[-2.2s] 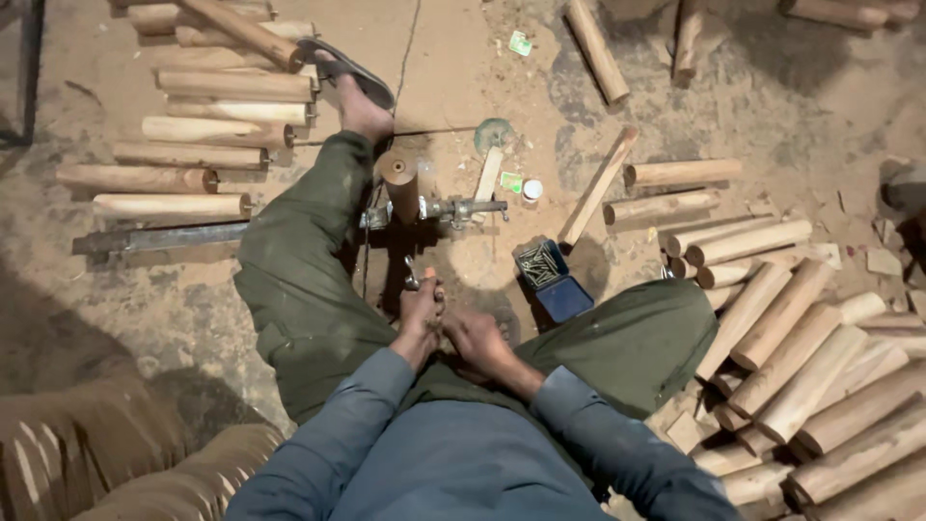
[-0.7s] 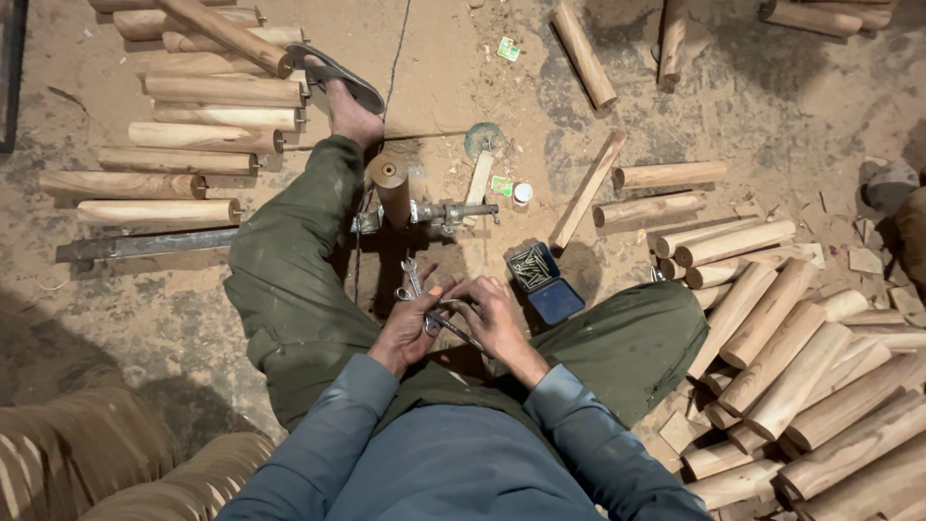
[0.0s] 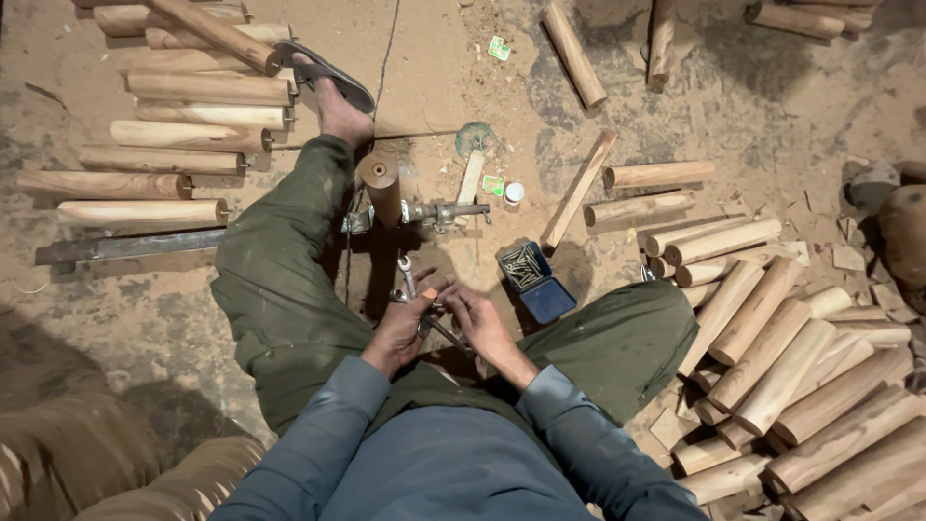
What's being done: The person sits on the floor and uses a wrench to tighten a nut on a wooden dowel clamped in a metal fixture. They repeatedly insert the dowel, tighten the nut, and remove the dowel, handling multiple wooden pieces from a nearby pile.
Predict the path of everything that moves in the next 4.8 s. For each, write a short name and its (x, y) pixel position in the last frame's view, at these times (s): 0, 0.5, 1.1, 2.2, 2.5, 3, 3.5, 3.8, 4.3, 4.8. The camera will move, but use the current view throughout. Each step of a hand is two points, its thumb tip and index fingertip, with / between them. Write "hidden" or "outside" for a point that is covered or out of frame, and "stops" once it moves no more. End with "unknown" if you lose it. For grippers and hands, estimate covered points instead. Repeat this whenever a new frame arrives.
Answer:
long ring wrench: (446, 333) (446, 332) (423, 344) (418, 306) (412, 304) (411, 303) (412, 308) (413, 312) (423, 283) (430, 303)
short open-ended wrench: (408, 278) (408, 278) (394, 277) (419, 284) (411, 282) (412, 283) (410, 289) (419, 292) (428, 268) (432, 287)
threaded bolt with nuts: (440, 302) (440, 305) (449, 292) (445, 297) (441, 296) (441, 300) (446, 305) (449, 314) (533, 212) (527, 201)
left hand: (431, 289)/(432, 269) (432, 288)/(432, 269) (424, 284)/(423, 281) (455, 305)/(449, 297) (449, 303)/(443, 295) (449, 305)/(443, 294) (445, 308)/(446, 303) (450, 315)/(448, 311) (439, 281)/(434, 293) (442, 299)/(437, 298)
right hand: (446, 304)/(441, 301) (446, 302)/(449, 306) (463, 291)/(458, 294) (466, 292)/(457, 304) (458, 302)/(451, 304) (458, 306)/(446, 310) (453, 308)/(449, 316) (458, 317)/(434, 301) (530, 213)/(529, 209) (526, 199)/(529, 197)

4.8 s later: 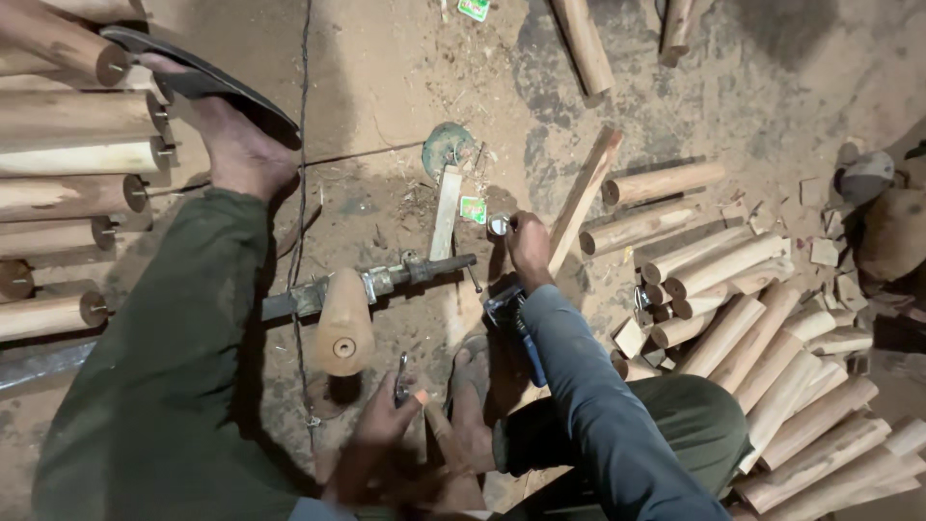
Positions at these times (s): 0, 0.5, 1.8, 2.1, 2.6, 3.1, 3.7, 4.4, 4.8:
long ring wrench: (404, 394) (403, 396) (405, 400) (406, 399) (406, 398) (354, 422) (317, 399) (334, 367) (316, 407)
short open-ended wrench: (404, 370) (404, 373) (406, 375) (405, 374) (414, 379) (317, 374) (305, 380) stops
threaded bolt with nuts: (508, 226) (498, 222) (508, 242) (508, 245) (507, 249) (403, 399) (355, 482) (359, 414) (360, 409)
left hand: (421, 394)/(410, 379) (421, 399)/(410, 386) (425, 398)/(412, 385) (424, 399)/(413, 385) (427, 396)/(418, 393) (361, 379)/(361, 370) (362, 383)/(333, 359) (360, 355)/(343, 346) (352, 373)/(344, 361)
right hand: (508, 225)/(510, 220) (507, 224)/(506, 221) (511, 242)/(513, 243) (511, 242)/(509, 255) (513, 242)/(506, 251) (425, 336)/(419, 320) (382, 377)/(366, 363) (406, 334)/(403, 317) (563, 249)/(582, 244)

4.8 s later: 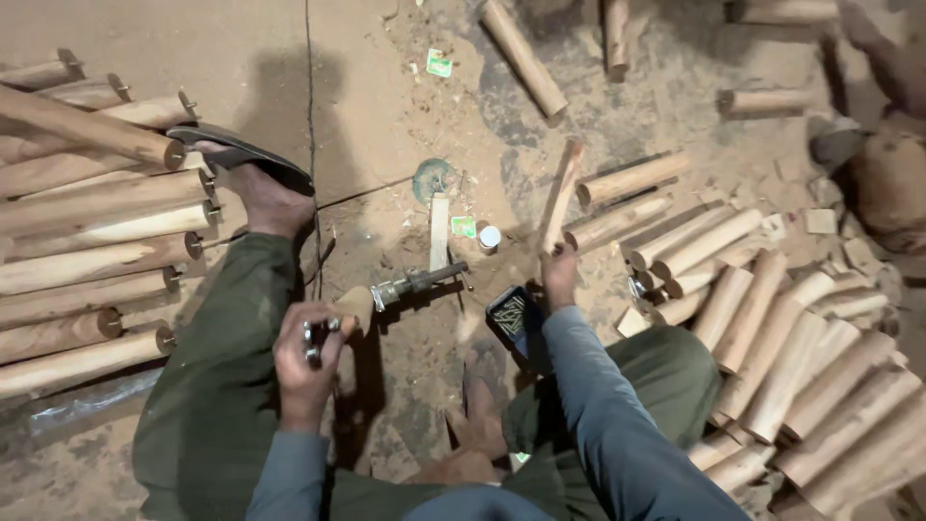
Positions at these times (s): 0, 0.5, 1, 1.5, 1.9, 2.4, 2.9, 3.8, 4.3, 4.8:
flat wooden stick: (558, 205) (563, 197) (608, 170) (424, 324) (435, 337) (427, 324) (496, 234) (418, 341) (405, 350) (429, 313)
long ring wrench: (314, 355) (312, 348) (322, 334) (332, 313) (334, 323) (337, 319) (343, 313) (352, 322) (343, 323) (342, 330)
short open-ended wrench: (308, 334) (306, 330) (317, 316) (327, 296) (331, 306) (329, 305) (335, 295) (343, 306) (336, 307) (335, 315)
threaded bolt with nuts: (333, 324) (322, 280) (278, 446) (295, 479) (293, 503) outside stops
left hand: (341, 328)/(332, 317) (346, 324)/(336, 316) (356, 318)/(346, 315) (361, 311)/(351, 302) (363, 312)/(348, 304) (385, 317)/(334, 290) (388, 313)/(338, 285) (391, 317)/(344, 287) (385, 325)/(344, 296) (382, 323)/(333, 295)
right hand: (539, 243)/(556, 237) (541, 237)/(547, 238) (531, 371)/(563, 332) (488, 458)/(491, 398) (496, 460)/(497, 400) (481, 457)/(484, 402) (506, 493)/(518, 430) (468, 408)/(478, 376) (462, 425)/(468, 385) (473, 376)/(478, 346)

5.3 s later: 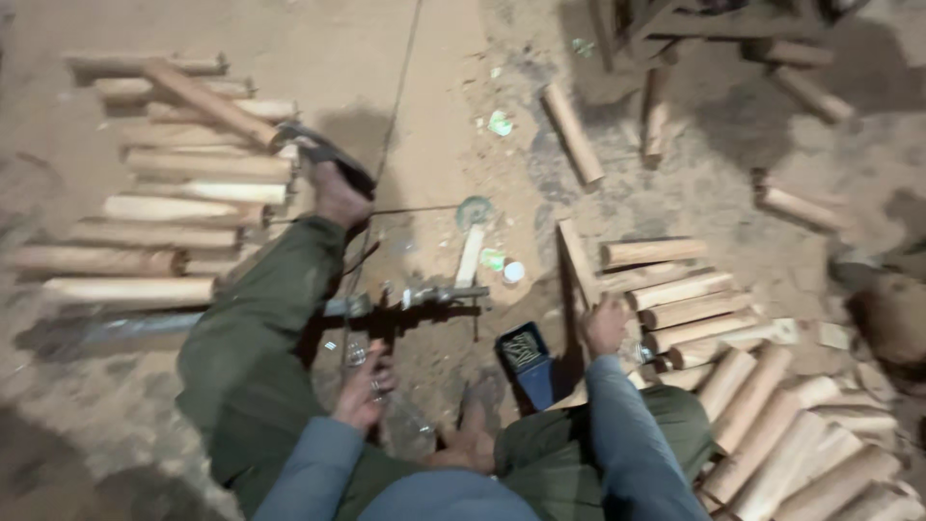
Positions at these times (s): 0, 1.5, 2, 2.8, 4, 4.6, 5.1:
flat wooden stick: (582, 275) (536, 278) stops
long ring wrench: (379, 394) (458, 342) (442, 316) (441, 327) (429, 329) stops
short open-ended wrench: (359, 356) (392, 318) (393, 319) (394, 329) (398, 327) (400, 325) (409, 341)
threaded bolt with nuts: (348, 312) (348, 312) (348, 312) (368, 304) (386, 286) (392, 280) (400, 284)
left hand: (379, 349)/(384, 351) (399, 308)/(395, 272) (402, 307)/(399, 284) (392, 306)/(392, 290) (425, 312)/(430, 322) (410, 302)/(423, 325) (421, 354)/(405, 335)
right hand: (575, 300)/(591, 284) (469, 356)/(463, 350) (453, 325)/(444, 319) (434, 325)/(422, 315) (449, 351)/(455, 355) (436, 353)/(440, 352) (455, 354)/(457, 348)

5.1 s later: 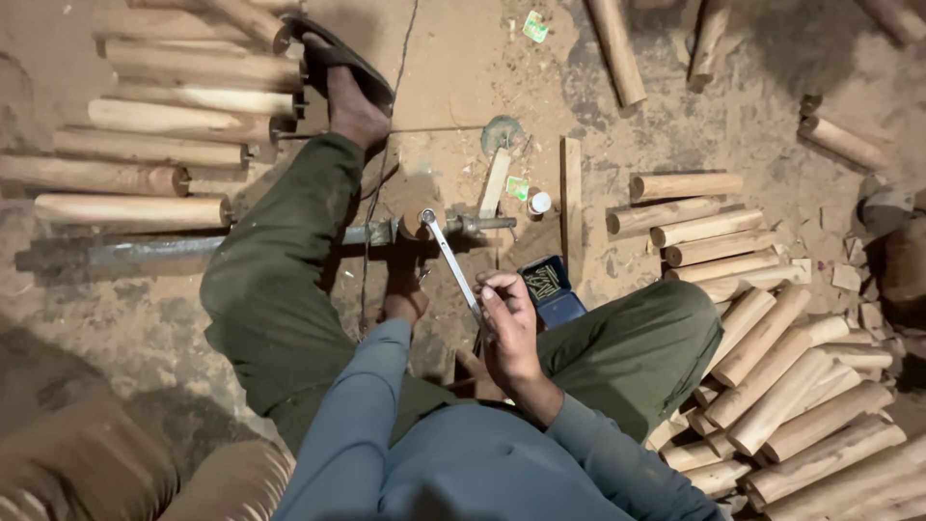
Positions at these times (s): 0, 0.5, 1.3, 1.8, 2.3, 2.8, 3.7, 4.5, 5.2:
long ring wrench: (456, 271) (456, 267) (482, 172) (470, 212) (456, 259) (497, 192) (458, 260) (460, 254) (465, 252)
threaded bolt with nuts: (428, 216) (432, 223) (449, 205) (446, 209) (442, 214) (452, 211) (441, 216) (439, 212) (445, 208)
left hand: (432, 283)/(415, 264) (453, 233)/(415, 189) (455, 225)/(423, 191) (458, 225)/(435, 196) (460, 224)/(437, 192) (462, 229)/(434, 200) (457, 229)/(434, 197) (459, 227)/(431, 195) (464, 225)/(434, 194)
right hand: (486, 294)/(487, 288) (467, 325)/(470, 321) (500, 105)/(484, 92) (280, 154)/(277, 150) (451, 336)/(446, 312) (541, 147)/(517, 115) (468, 341)/(470, 316) (480, 321)/(468, 299) (449, 355)/(480, 309)

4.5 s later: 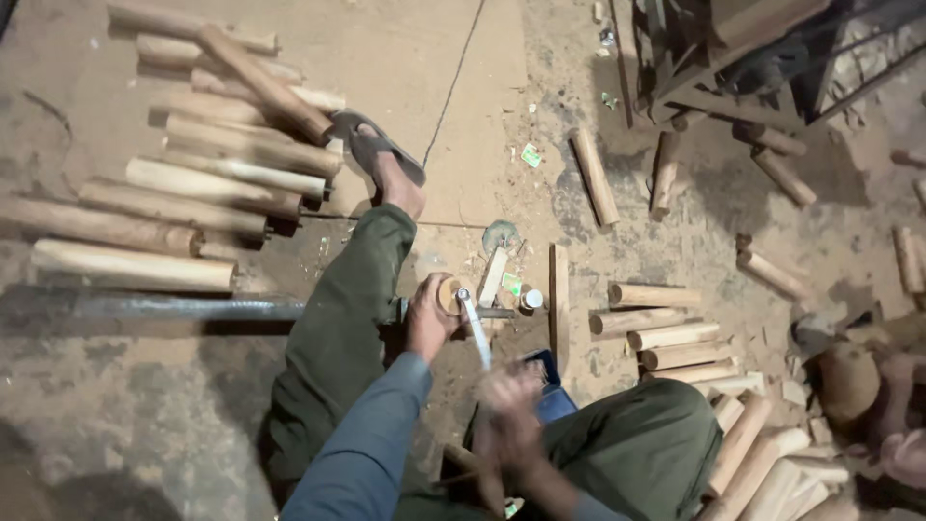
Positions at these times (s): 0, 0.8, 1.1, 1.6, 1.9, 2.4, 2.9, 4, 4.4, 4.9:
long ring wrench: (477, 334) (479, 334) (472, 340) (460, 352) (485, 266) (422, 305) (495, 340) (496, 326) (497, 322) (409, 313)
right hand: (492, 400)/(484, 377) (458, 436)/(490, 390) (372, 202)/(359, 187) (407, 421)/(393, 408) (499, 191)/(483, 172) (333, 322)/(307, 301) (509, 394)/(520, 349) (336, 227)/(318, 205) (533, 341)/(521, 322) (300, 354)/(274, 330)

